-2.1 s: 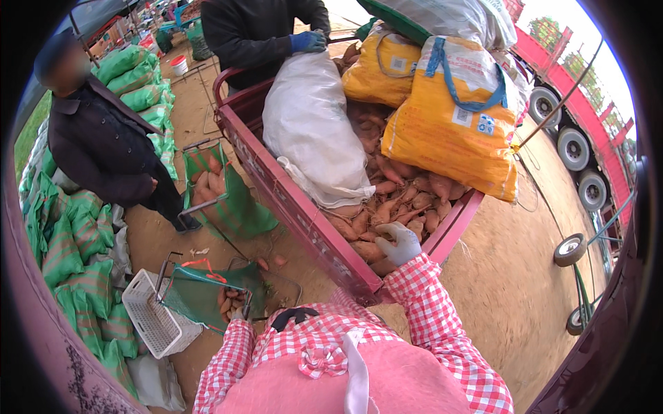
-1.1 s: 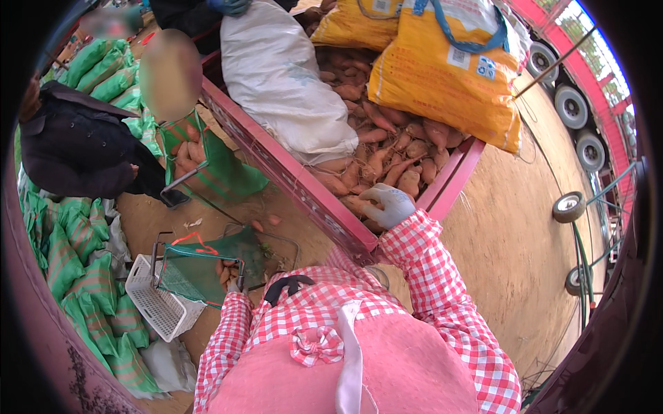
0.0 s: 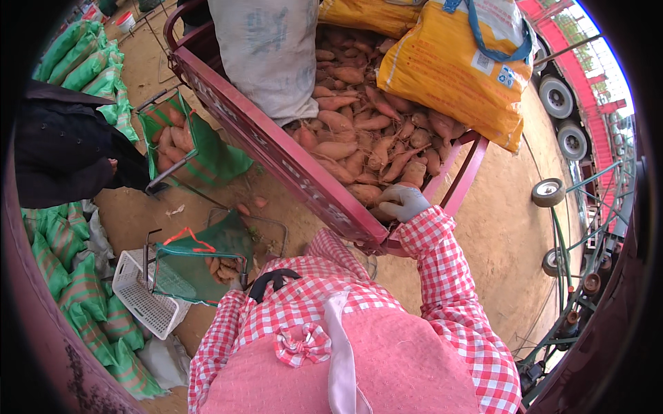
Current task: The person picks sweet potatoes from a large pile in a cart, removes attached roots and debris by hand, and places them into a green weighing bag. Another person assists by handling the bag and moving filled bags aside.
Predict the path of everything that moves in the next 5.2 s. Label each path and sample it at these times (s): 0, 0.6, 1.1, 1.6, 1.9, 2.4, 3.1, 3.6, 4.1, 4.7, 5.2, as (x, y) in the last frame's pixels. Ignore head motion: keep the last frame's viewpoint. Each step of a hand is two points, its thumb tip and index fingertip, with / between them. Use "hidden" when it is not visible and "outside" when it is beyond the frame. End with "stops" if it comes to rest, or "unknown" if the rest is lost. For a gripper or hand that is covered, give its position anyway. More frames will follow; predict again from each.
bulbous sweet potato with long root: (379, 155) (367, 147) (358, 134) (258, 165) (269, 177) (278, 181) (265, 172) (276, 199) (266, 213) (250, 209) (256, 218)
slender tapered sweet potato: (400, 164) (400, 164) (400, 164) (400, 164) (394, 151) (383, 128) (277, 184) (275, 218) (268, 237) (258, 235) (262, 247)
left hand: (246, 281)/(241, 275) (230, 260)/(225, 251) (313, 199)/(300, 157) (278, 172)/(269, 152) (248, 174)/(259, 161) (261, 178)/(271, 165) (262, 179)/(268, 164) (248, 205)/(275, 188) (251, 231)/(259, 196) (245, 217)/(241, 192) (248, 230)/(246, 199)
right hand: (383, 206)/(381, 198) (370, 166)/(376, 155) (384, 123)/(379, 138) (355, 178)/(354, 182) (393, 166)/(386, 154) (378, 140)/(374, 124) (304, 187)/(300, 170) (312, 240)/(311, 235) (298, 229)/(296, 224) (291, 244)/(286, 237) (317, 147)/(313, 145)

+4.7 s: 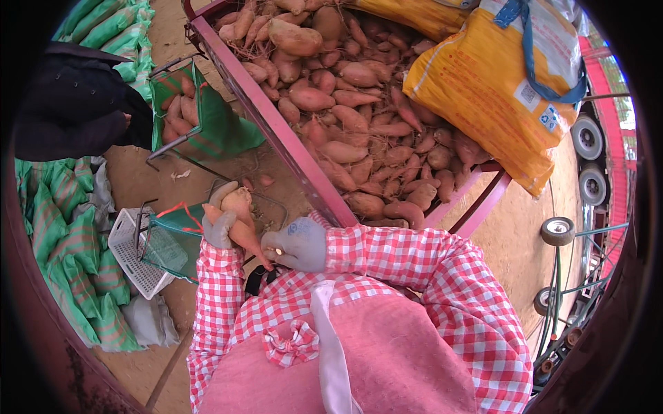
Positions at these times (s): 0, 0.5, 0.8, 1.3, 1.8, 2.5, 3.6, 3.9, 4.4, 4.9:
bulbous sweet potato with long root: (238, 204) (241, 217) (167, 243) hidden hidden hidden hidden hidden hidden hidden
slender tapered sweet potato: (241, 234) (242, 248) (183, 260) hidden hidden hidden hidden hidden hidden hidden
narrow orange sweet potato: hidden hidden hidden hidden hidden (288, 170) (304, 205) (297, 218) (194, 252) hidden
small oval sweet potato: hidden hidden hidden hidden hidden hidden (314, 170) (314, 185) (186, 228) hidden
left hand: (230, 214)/(233, 184) (229, 230)/(235, 194) (167, 249)/(161, 228) (202, 241)/(192, 232) (227, 221)/(228, 211) (285, 179)/(298, 164) (318, 195)/(319, 175) (302, 194)/(319, 187) (182, 235)/(183, 220) (212, 235)/(220, 231)
right hand: (272, 250)/(269, 241) (321, 149)/(317, 146) (346, 156)/(346, 139) (396, 166)/(407, 162) (399, 173)/(407, 161) (389, 170)/(391, 157) (320, 174)/(316, 176) (340, 150)/(335, 144) (396, 163)/(399, 149) (381, 184)/(383, 180)

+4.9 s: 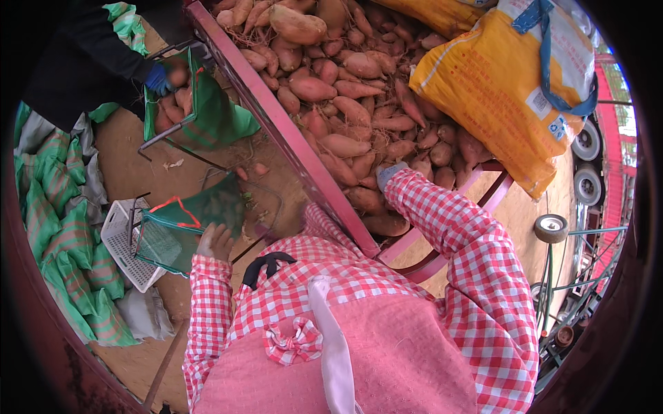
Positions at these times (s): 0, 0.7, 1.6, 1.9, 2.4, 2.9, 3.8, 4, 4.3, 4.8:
smooth orange sweet potato: hidden (333, 190) (253, 205) (265, 210) (287, 206) (178, 276) hidden hidden hidden hidden
short sweet potato: hidden hidden hidden hidden (311, 196) (179, 258) hidden hidden hidden hidden
pointed orange sweet potato: hidden hidden hidden hidden hidden hidden (278, 177) (303, 190) (263, 197) (282, 207)
elongated sweet potato: hidden hidden (394, 123) (394, 123) (394, 123) (394, 123) (394, 123) (394, 123) (389, 123) (371, 136)
left hand: (207, 229)/(214, 224) (335, 209)/(329, 173) (254, 208)/(271, 191) (265, 214)/(283, 197) (288, 222)/(319, 184) (167, 268)/(171, 248) (290, 181)/(293, 167) (316, 206)/(313, 183) (269, 204)/(286, 194) (272, 204)/(300, 181)
right hand: (380, 178)/(382, 173) (358, 185)/(349, 174) (413, 180)/(422, 174) (414, 173)/(421, 168) (324, 208)/(315, 184) (418, 138)/(422, 132) (310, 208)/(302, 195) (327, 230)/(322, 221) (395, 143)/(391, 130) (378, 157)/(380, 133)

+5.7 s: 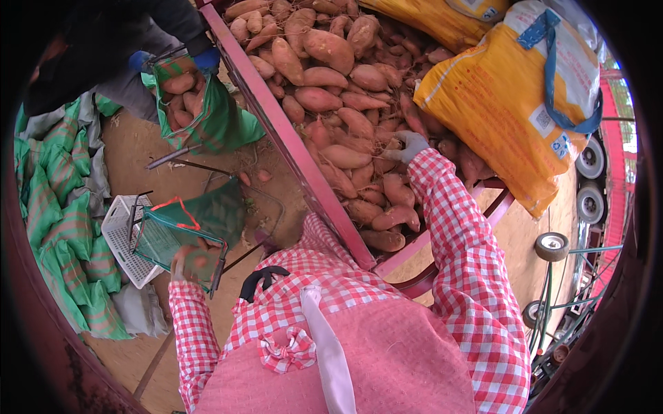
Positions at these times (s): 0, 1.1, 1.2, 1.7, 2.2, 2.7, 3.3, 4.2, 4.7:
long knobby sweet potato: hidden (283, 173) (278, 175) (226, 237) (117, 267) hidden hidden hidden hidden
long tapered sweet potato: hidden hidden hidden hidden hidden (298, 188) (201, 250) hidden hidden
left hand: (187, 259)/(185, 248) (263, 163)/(291, 154) (261, 164)/(288, 158) (210, 222)/(232, 216) (112, 262)/(118, 244) (298, 237)/(288, 192) (194, 263)/(186, 259) (224, 248)/(222, 241) (234, 226)/(232, 217)
right hand: (384, 153)/(389, 140) (301, 222)/(300, 214) (305, 227)/(303, 216) (400, 139)/(397, 133) (423, 112)/(419, 109) (313, 180)/(306, 172) (387, 146)/(397, 140) (359, 166)/(365, 151) (332, 185)/(341, 175)

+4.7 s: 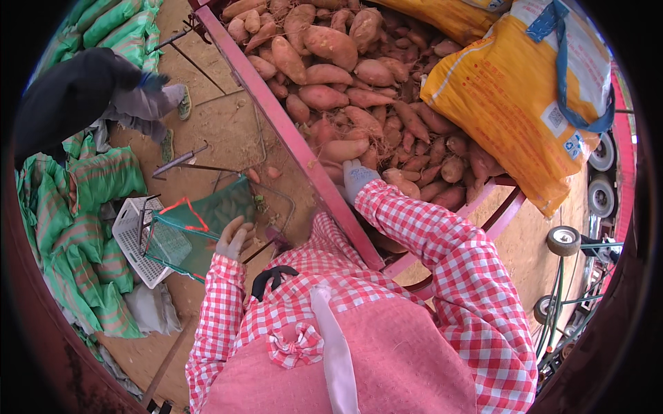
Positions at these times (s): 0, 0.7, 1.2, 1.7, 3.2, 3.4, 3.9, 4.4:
oblong pink sweet potato: (335, 174) (275, 207) (265, 218) (266, 207) (239, 210) (222, 235) hidden hidden
thick curved sweet potato: hidden hidden (381, 123) (279, 199) (331, 107) (344, 84) stops
long orange sweet potato: hidden hidden hidden hidden hidden hidden (372, 117) (258, 191)
left hand: (242, 228)/(240, 218) (282, 211)/(293, 191) (264, 221)/(284, 196) (253, 207)/(275, 181) (229, 200)/(246, 172) (211, 229)/(221, 211) (215, 215)/(212, 203) (272, 198)/(273, 183)
right hand: (340, 184)/(349, 174) (352, 121)/(359, 110) (389, 124)/(391, 121) (314, 182)/(302, 190) (346, 135)/(344, 114) (375, 115)/(386, 110) (364, 127)/(375, 115) (348, 143)/(354, 127)

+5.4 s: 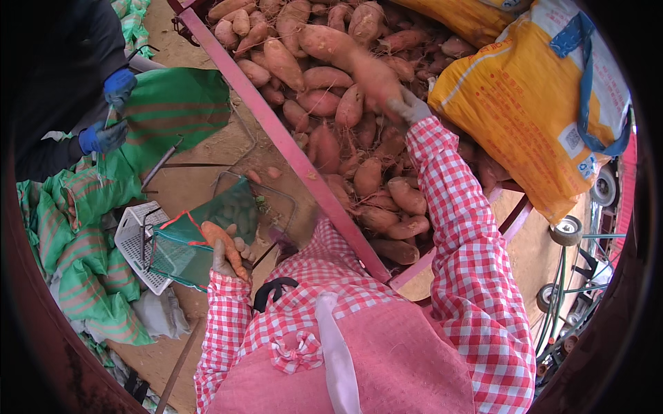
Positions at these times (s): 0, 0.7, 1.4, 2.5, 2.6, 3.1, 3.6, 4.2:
long orange sweet potato: (224, 248) (242, 231) (178, 271) hidden hidden hidden hidden hidden
large reddish sweet potato: (377, 83) (389, 46) stops
plump pointed sweet potato: hidden (352, 164) (204, 265) hidden hidden hidden hidden hidden
spindle-shaped sweet potato: hidden hidden hidden hidden hidden (276, 210) (261, 235) (269, 230)
slim curved sweet potato: hidden hidden hidden hidden hidden hidden (322, 116) (297, 193)
left hand: (216, 239)/(233, 226) (239, 227)/(253, 206) (185, 252)/(187, 240) (223, 240)/(217, 231) (227, 241)/(222, 231) (251, 205)/(273, 186) (240, 211)/(255, 196) (281, 222)/(281, 210)
right hand: (374, 109)/(377, 96) (354, 123)/(347, 125) (319, 141)/(336, 131) (311, 145)/(312, 142) (310, 143)/(311, 140) (322, 190)/(300, 180) (312, 122)/(314, 110) (337, 153)/(330, 150)

